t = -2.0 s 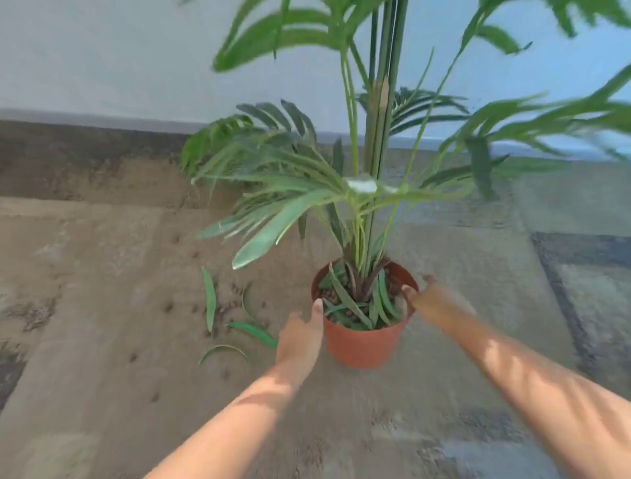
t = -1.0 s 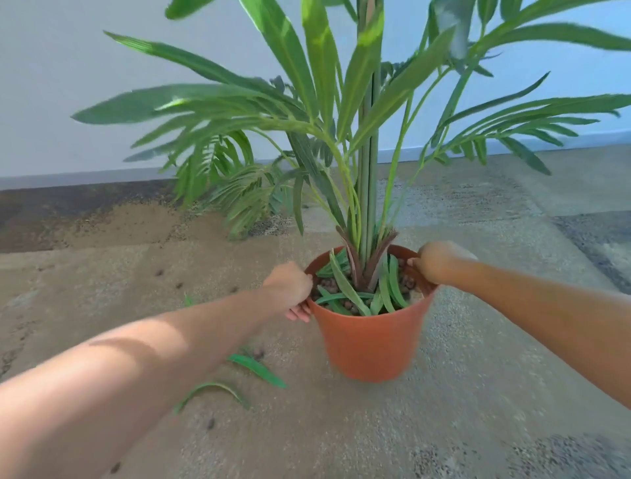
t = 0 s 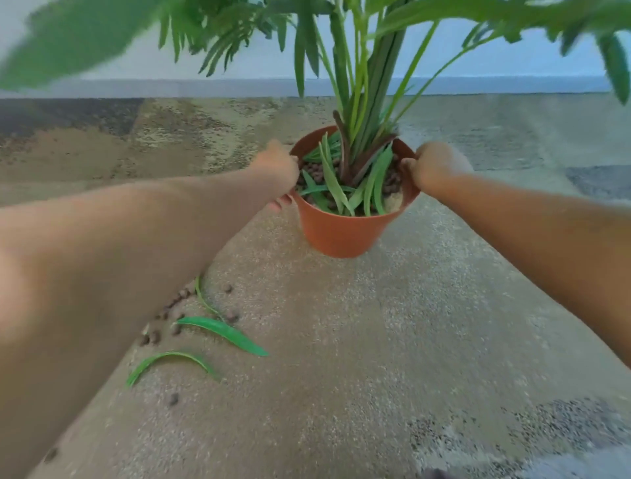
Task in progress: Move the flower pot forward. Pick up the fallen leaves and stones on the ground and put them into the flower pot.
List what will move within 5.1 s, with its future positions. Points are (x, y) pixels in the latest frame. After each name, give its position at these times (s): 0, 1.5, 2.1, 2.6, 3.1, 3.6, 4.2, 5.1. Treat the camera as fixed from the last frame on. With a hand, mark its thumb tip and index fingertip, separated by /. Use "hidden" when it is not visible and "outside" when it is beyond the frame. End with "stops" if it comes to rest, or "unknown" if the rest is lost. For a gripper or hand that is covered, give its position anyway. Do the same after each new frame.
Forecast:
bright green leaf: (225, 332) (225, 332) (225, 332) (225, 332) (225, 332) (225, 332) (212, 298) (144, 303)
arched yellow-green leaf: (173, 356) (173, 356) (173, 356) (173, 356) (173, 356) (173, 356) (173, 356) (153, 359)
handful of brown pebbles: hidden hidden hidden hidden (122, 242) (156, 281) (150, 305) (137, 283)
left hand: (292, 160)/(287, 166) (23, 285)/(52, 277) (74, 228)/(95, 200) (111, 223)/(125, 219) (126, 243)/(137, 238) (150, 259)/(155, 264) (142, 276)/(162, 288) (130, 261)/(148, 263)
right hand: (406, 159)/(419, 171) (203, 276)/(203, 255) (214, 245)/(177, 233) (198, 240)/(187, 236) (193, 239)/(185, 229) (146, 254)/(145, 244) (202, 295)/(207, 291) (165, 370)/(160, 355)

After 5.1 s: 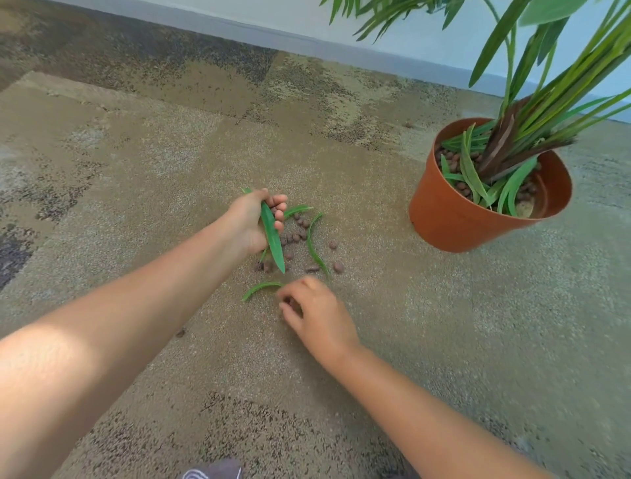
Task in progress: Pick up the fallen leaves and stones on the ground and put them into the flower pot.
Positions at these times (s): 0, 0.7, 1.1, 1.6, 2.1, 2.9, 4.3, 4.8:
bright green leaf: (272, 235) (302, 232) (359, 154) (476, 196) (463, 157) (463, 198) stops
arched yellow-green leaf: (266, 285) (338, 216) (375, 144) hidden hidden (457, 147) stops
handful of brown pebbles: (271, 216) (302, 217) hidden hidden hidden hidden hidden hidden
left hand: (268, 196)/(287, 202) (290, 197)/(309, 205) (389, 172)/(404, 161) (487, 91)/(476, 127) (417, 90)/(411, 112) (192, 344)/(191, 317) (271, 273)/(265, 254) (219, 225)/(221, 223)
right hand: (282, 297)/(277, 284) (337, 221)/(336, 218) (394, 169)/(389, 150) (503, 149)/(484, 133) (457, 149)/(442, 123) (277, 301)/(257, 297) (285, 280)/(267, 282) (292, 287)/(273, 286)

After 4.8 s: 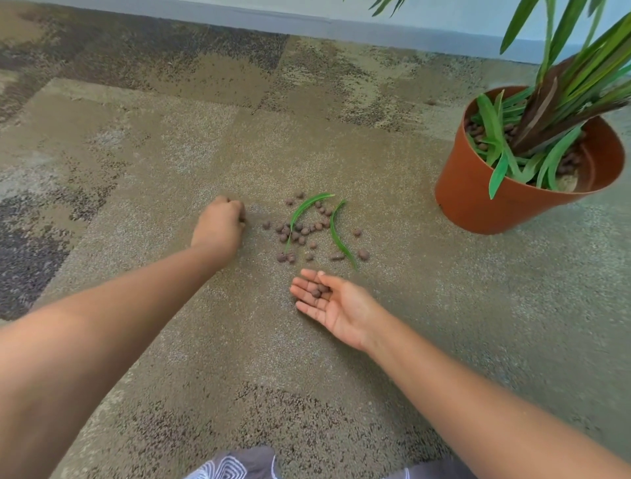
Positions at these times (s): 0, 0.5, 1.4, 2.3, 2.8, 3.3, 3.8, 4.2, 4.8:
straight light green leaf: (304, 206) (321, 197) (366, 222) (472, 136) (499, 127) stops
handful of brown pebbles: (319, 290) (340, 253) (353, 248) hidden hidden hidden hidden hidden hidden
left hand: (242, 217)/(243, 215) (312, 216)/(315, 202) (335, 240)/(341, 236) (446, 177)/(468, 155) (423, 195)/(446, 177) (297, 212)/(320, 199) (268, 225)/(272, 209) (263, 231)/(272, 215) (275, 212)/(285, 198)
right hand: (318, 276)/(298, 275) (338, 240)/(324, 236) (347, 231)/(346, 227) (488, 138)/(489, 138) (512, 117)/(507, 122) (366, 246)/(357, 234) (337, 222)/(332, 203) (327, 211)/(289, 190) (347, 226)/(319, 205)

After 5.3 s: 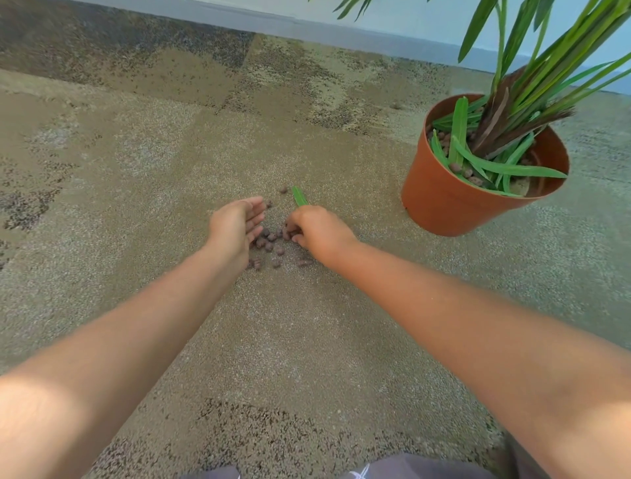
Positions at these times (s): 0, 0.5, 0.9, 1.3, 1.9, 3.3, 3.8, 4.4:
curved dark green leaf: (299, 198) (299, 198) (299, 198) (306, 211) (261, 209) (277, 218) (275, 232) (295, 241)
handful of brown pebbles: hidden (272, 223) (265, 229) (257, 221) (251, 223) (263, 215) (258, 222) (276, 236)
left hand: (250, 211)/(264, 200) (272, 209)/(289, 210) (261, 207)/(280, 210) (250, 197)/(269, 198) (235, 181)/(264, 201) (263, 199)/(276, 193) (258, 209)/(272, 206) (273, 221)/(287, 217)
right hand: (299, 236)/(289, 227) (299, 190)/(298, 187) (317, 228)/(315, 215) (319, 227)/(311, 213) (278, 203)/(270, 198) (284, 181)/(279, 177) (326, 240)/(320, 241) (299, 231)/(301, 226)

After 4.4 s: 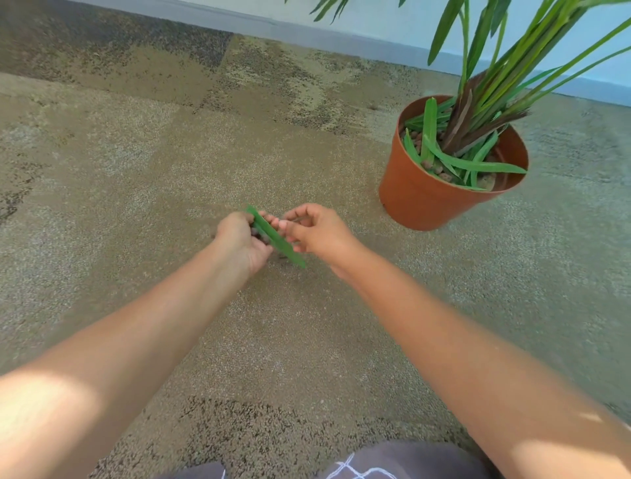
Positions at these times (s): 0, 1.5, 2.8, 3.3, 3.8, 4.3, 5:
curved dark green leaf: (276, 237) (444, 149) stops
large handful of brown pebbles: hidden (275, 251) (275, 251) (247, 249) (230, 250) (254, 247) (247, 251)
left hand: (254, 218)/(268, 214) (223, 201)/(215, 203) (245, 221)/(258, 209) (236, 236)/(250, 225) (218, 236)/(231, 222) (243, 233)/(261, 223) (233, 234)/(252, 223)
right hand: (279, 227)/(281, 223) (296, 227)/(281, 219) (286, 228)/(282, 222) (295, 254)/(292, 239) (285, 261)/(276, 237) (287, 231)/(288, 221) (279, 231)/(273, 217)

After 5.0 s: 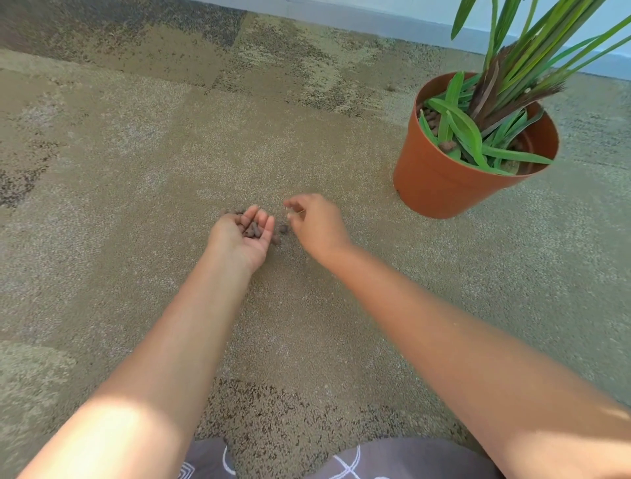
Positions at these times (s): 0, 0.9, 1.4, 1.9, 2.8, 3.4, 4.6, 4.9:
large handful of brown pebbles: (252, 231) (238, 231) (210, 221) (230, 227) (225, 227) (202, 216) (378, 176) (459, 128)
left hand: (241, 216)/(260, 205) (230, 213)/(253, 205) (204, 211)/(215, 199) (226, 212)/(236, 206) (221, 212)/(232, 199) (197, 199)/(203, 193) (317, 140)/(312, 132) (262, 149)/(271, 157)
right hand: (287, 214)/(282, 199) (242, 216)/(239, 208) (238, 307)/(230, 299) (241, 212)/(238, 206) (227, 196)/(227, 191) (253, 244)/(240, 238) (381, 160)/(368, 147) (475, 120)/(450, 105)

